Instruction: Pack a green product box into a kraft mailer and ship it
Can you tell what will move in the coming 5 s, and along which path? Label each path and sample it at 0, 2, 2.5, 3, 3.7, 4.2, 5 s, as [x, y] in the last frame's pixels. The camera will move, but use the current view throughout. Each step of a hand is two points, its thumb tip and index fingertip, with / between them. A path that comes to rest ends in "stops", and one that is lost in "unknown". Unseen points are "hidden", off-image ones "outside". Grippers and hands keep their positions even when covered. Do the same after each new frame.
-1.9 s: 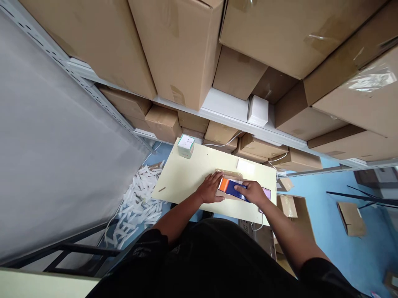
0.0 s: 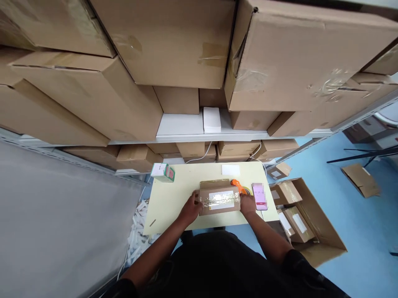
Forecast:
kraft mailer box: [220, 198] [204, 214] [203, 210] [204, 217] outside outside hidden
left hand: [202, 202]/[198, 191] [185, 223]/[190, 214] [184, 219]/[184, 199] [181, 232]/[170, 220] outside unknown
right hand: [241, 202]/[240, 198] [224, 205]/[226, 209] [223, 207]/[224, 206] [221, 203]/[220, 204] outside outside unknown

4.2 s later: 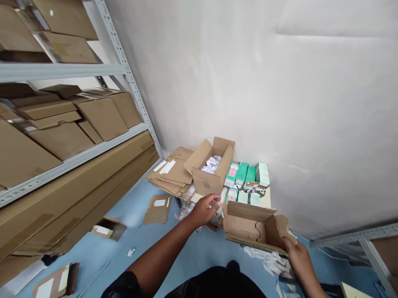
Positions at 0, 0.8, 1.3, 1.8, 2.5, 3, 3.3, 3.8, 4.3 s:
kraft mailer box: [254, 228] [239, 195] [231, 199] [238, 202] [250, 209] [261, 211] [285, 231] outside outside
crumpled white packing paper: hidden hidden [213, 156] [221, 160] [241, 209] [253, 208] [276, 227] outside outside
left hand: [220, 203]/[221, 199] [218, 170]/[219, 160] [222, 160]/[223, 158] [216, 161]/[223, 156] [230, 191]/[235, 186] [244, 192]/[247, 183] [267, 208]/[270, 198] outside/[391, 285] outside
right hand: [282, 235]/[279, 238] [260, 194]/[259, 200] [252, 206]/[251, 213] unknown

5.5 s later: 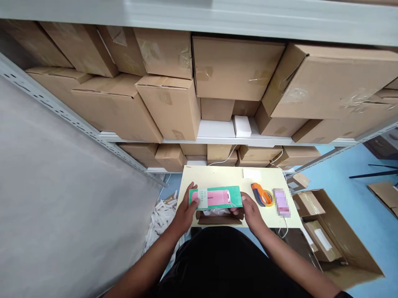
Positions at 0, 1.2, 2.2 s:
kraft mailer box: [220, 215] [217, 203] [207, 290]
green product box: [215, 198] [217, 204] [210, 288]
left hand: [196, 199]/[194, 185] [201, 207]/[199, 206] outside
right hand: [241, 196]/[232, 195] [236, 205]/[238, 207] [220, 253]/[214, 240]

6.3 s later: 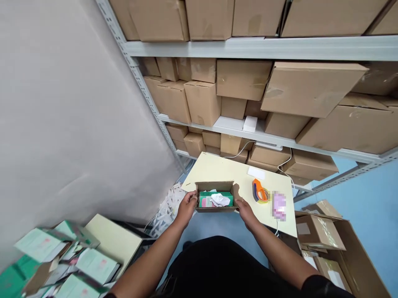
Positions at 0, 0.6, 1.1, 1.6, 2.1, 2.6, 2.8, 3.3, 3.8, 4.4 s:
kraft mailer box: [215, 196] [217, 174] [218, 173] [220, 174] [219, 174] [218, 175] [215, 172] [215, 173] [212, 173] [216, 172]
orange and blue tape dispenser: [260, 192] [260, 192] [260, 192] [260, 192] [252, 186] [222, 174] [220, 175] [218, 176] [219, 175] [216, 171]
green product box: [215, 199] [221, 182] [221, 182] hidden hidden hidden hidden hidden hidden hidden
crumpled white packing paper: [220, 199] [220, 177] hidden hidden hidden hidden hidden hidden hidden hidden
left hand: [195, 197]/[196, 193] [208, 178]/[210, 170] [208, 170]/[210, 160] [211, 174]/[215, 171] [212, 174]/[216, 173] [211, 170]/[215, 171] [210, 161]/[213, 167] [211, 167]/[210, 171] [199, 169]/[200, 172] [204, 174]/[210, 164]

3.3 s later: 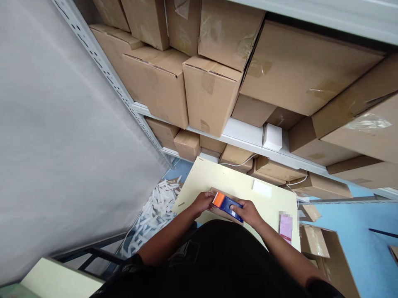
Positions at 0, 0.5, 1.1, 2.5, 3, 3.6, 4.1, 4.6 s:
kraft mailer box: [225, 207] [221, 206] [225, 203] [229, 202] [226, 202] [226, 202] [226, 201] [238, 205]
orange and blue tape dispenser: [228, 206] [228, 206] [226, 202] [262, 221] [264, 214] [265, 216] stops
left hand: [218, 195]/[217, 200] [199, 191]/[201, 194] [206, 198]/[213, 184] [216, 209]/[219, 186] [216, 205]/[211, 184] [215, 196]/[213, 191] [208, 211]/[207, 194] [238, 212]/[237, 209]
right hand: [230, 206]/[236, 212] [230, 205]/[238, 213] [226, 200]/[231, 205] [255, 207]/[259, 213] [261, 216]/[262, 220] [241, 208]/[241, 209] [249, 222]/[251, 213] [261, 225]/[261, 223]

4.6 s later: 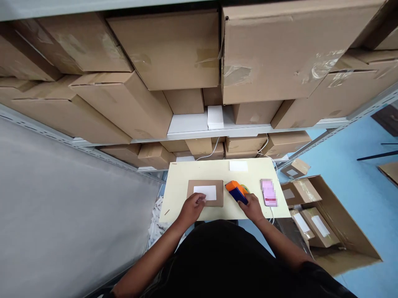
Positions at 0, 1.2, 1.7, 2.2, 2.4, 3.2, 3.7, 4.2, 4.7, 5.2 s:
kraft mailer box: [206, 193] [204, 189] [206, 193] [208, 199] [211, 199] [213, 187] [214, 192] [217, 184] [220, 191] [218, 183]
orange and blue tape dispenser: [238, 193] [228, 233] [223, 233] [230, 214] [232, 208] [229, 220] [239, 203] [235, 211] [242, 193] [232, 219]
left hand: [205, 199]/[207, 197] [232, 196]/[232, 194] [213, 186]/[218, 178] [193, 214]/[199, 195] [206, 219]/[203, 199] [222, 204]/[210, 186] [211, 211]/[216, 191] [225, 195]/[217, 179] [215, 215]/[220, 192] [227, 201]/[218, 182]
right hand: [239, 201]/[240, 199] [237, 222]/[228, 228] [229, 220]/[220, 226] unknown

